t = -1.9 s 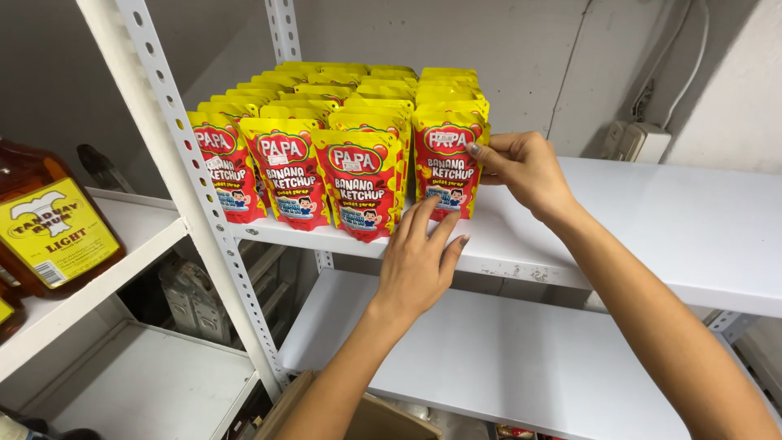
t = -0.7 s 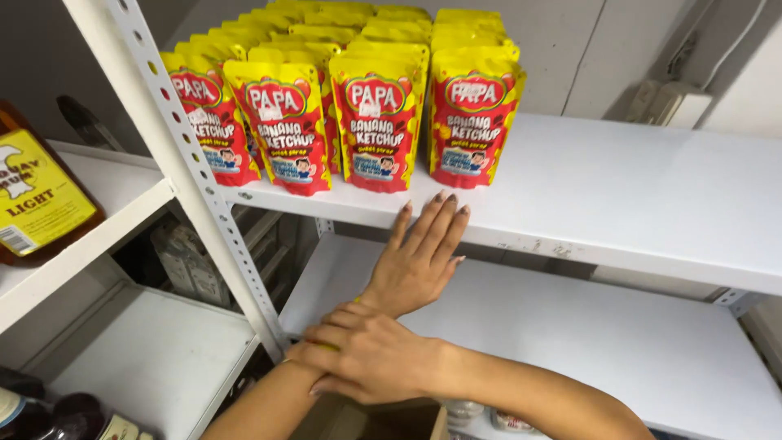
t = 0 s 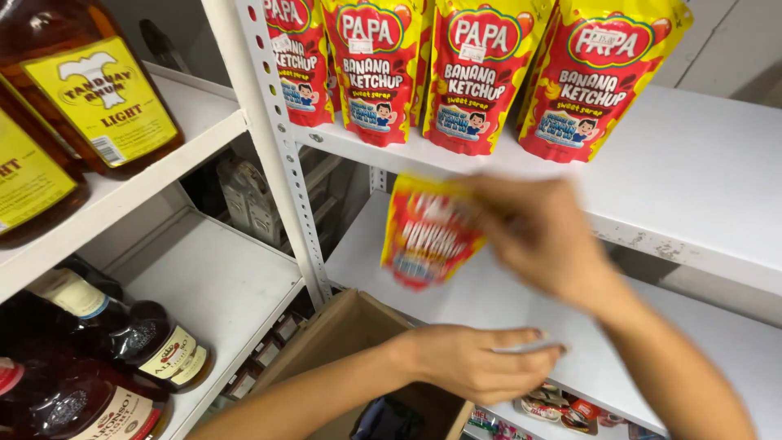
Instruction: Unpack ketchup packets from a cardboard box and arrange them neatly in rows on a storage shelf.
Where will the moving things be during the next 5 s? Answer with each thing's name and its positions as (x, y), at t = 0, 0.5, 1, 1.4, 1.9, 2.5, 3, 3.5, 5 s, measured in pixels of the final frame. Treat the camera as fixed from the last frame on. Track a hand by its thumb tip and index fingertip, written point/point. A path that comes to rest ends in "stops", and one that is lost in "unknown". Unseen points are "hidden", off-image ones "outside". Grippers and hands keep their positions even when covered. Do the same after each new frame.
Papa banana ketchup pouch: (430, 232) (457, 95) (446, 99) (448, 95) (453, 95) (454, 96) (444, 187) (384, 306) (378, 394)
left hand: (515, 377)/(539, 359) (444, 161)/(442, 145) (434, 154)/(431, 145) (447, 157)/(432, 146) (450, 159)/(437, 147) (442, 157)/(432, 145) (435, 248)/(431, 213) (375, 343)/(388, 344) (359, 351)/(365, 339)
right hand: (469, 212)/(455, 186) (473, 36)/(470, 12) (467, 49)/(480, 1) (485, 93)/(521, 36) (470, 135)/(505, 136) (478, 142)/(500, 152) (481, 236)/(475, 236) (416, 343)/(404, 332) (401, 433)/(388, 411)

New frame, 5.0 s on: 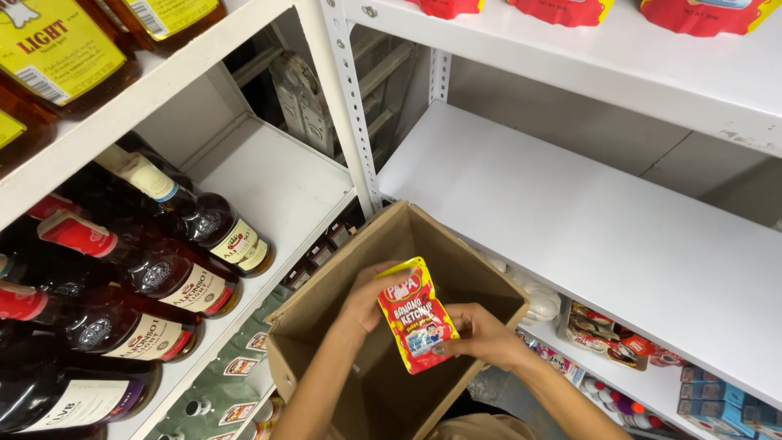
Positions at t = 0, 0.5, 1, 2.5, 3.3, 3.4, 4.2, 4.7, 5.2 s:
Papa banana ketchup pouch: (417, 315) (411, 323) (428, 301) outside outside outside outside stops
Papa banana ketchup pouch: (706, 12) (706, 12) (706, 12) (706, 12) (706, 12) (706, 12) (706, 12) (706, 12) outside
left hand: (403, 273)/(409, 263) (398, 269)/(394, 244) (397, 239)/(405, 229) outside (555, 8)/outside (546, 41)/(510, 6) (491, 49)/(468, 43) (552, 111)/(539, 93) (622, 191)/(616, 178)
right hand: (436, 352)/(425, 331) (441, 351)/(438, 341) (445, 348)/(429, 317) (639, 26)/(637, 21) (609, 43)/(634, 20) (605, 43)/(634, 23) (613, 39)/(662, 13) (725, 54)/outside (672, 65)/(738, 29)

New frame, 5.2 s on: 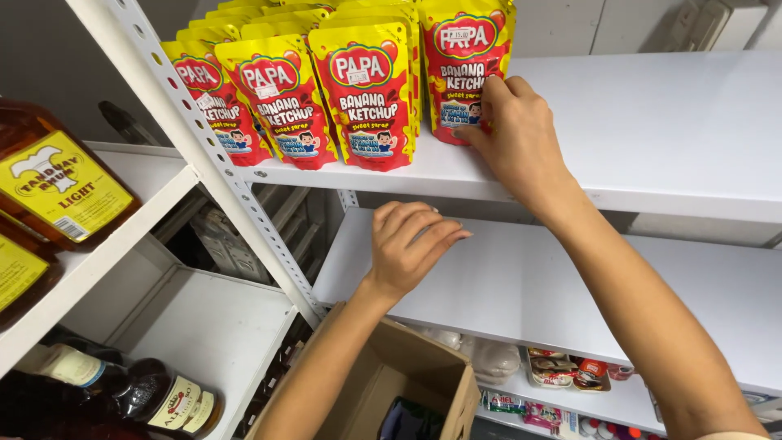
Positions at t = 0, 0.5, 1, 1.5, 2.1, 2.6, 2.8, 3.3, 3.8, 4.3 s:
large open cardboard box: (385, 389) (385, 389) (385, 389) (385, 389) outside outside outside outside outside outside
left hand: (466, 234)/(455, 227) (432, 253)/(423, 243) (376, 410)/(373, 390) outside/(361, 435) outside outside outside outside outside outside
right hand: (462, 134)/(486, 104) (461, 130)/(499, 111) (400, 343)/(401, 329) (419, 384)/(423, 370) (428, 414)/(434, 408) outside outside outside outside outside

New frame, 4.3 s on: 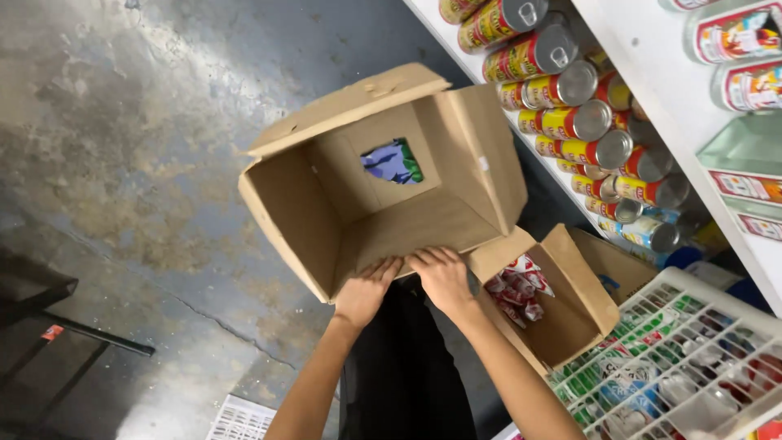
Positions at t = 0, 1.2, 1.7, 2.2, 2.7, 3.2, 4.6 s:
large open cardboard box: (381, 183) (486, 258) stops
purple patterned cloth: (391, 163) (380, 248) (474, 341) outside outside outside outside
left hand: (383, 283)/(395, 257) (370, 220)/(387, 221) (577, 382)/(589, 371) outside outside outside outside
right hand: (418, 270)/(410, 258) (389, 257)/(391, 187) (589, 408)/(548, 357) outside outside outside outside

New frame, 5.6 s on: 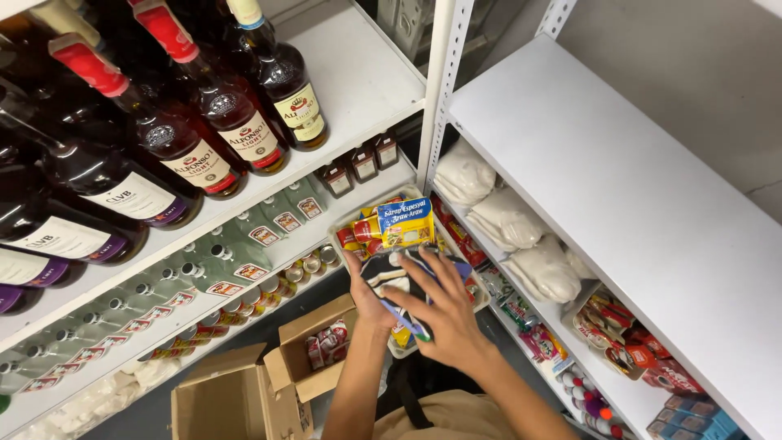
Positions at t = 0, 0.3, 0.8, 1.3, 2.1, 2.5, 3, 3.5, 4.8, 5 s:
purple patterned cloth: (406, 288) (416, 318) (410, 276) (448, 272) (390, 280) (385, 315) (409, 274) hidden hidden hidden
Mang Tomas sauce pouch: (406, 227) (394, 242) (443, 262) (422, 278) (407, 233) (366, 245) (368, 262) (401, 258) outside outside
left hand: (344, 252)/(397, 241) (384, 263)/(412, 233) (416, 258)/(432, 238) (421, 257)/(413, 225) (366, 253)/(400, 255) (344, 251)/(368, 222) (345, 268)/(371, 244) (372, 250)/(388, 234) outside outside
right hand: (408, 320)/(387, 291) (424, 353)/(401, 323) (464, 268)/(438, 256) (439, 292)/(443, 262) (399, 314)/(378, 273) (402, 348)/(382, 316) (406, 290)/(409, 250) (423, 259)/(414, 250) outside outside

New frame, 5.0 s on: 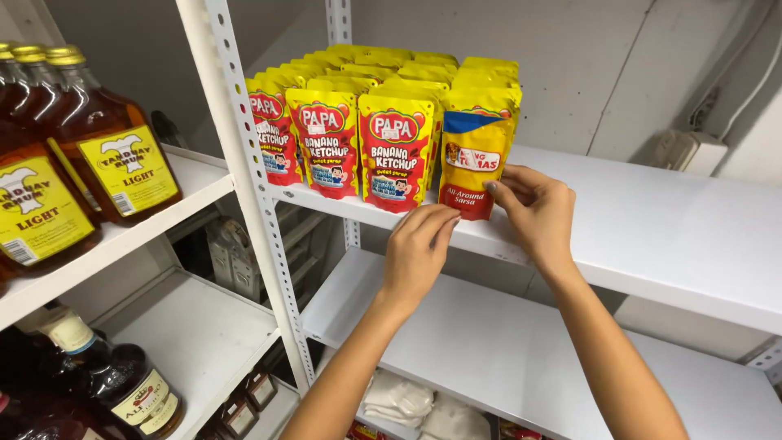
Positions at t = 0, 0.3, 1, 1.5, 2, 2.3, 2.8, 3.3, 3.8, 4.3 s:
left hand: (453, 221)/(452, 211) (452, 226)/(458, 210) (449, 241)/(458, 209) (449, 243)/(458, 208) (413, 282)/(418, 253) (354, 392)/(357, 375) outside outside outside outside
right hand: (493, 182)/(493, 170) (483, 195)/(492, 185) (484, 200)/(491, 190) (483, 202)/(491, 193) (493, 236)/(502, 244) (383, 391)/(385, 388) outside outside outside outside

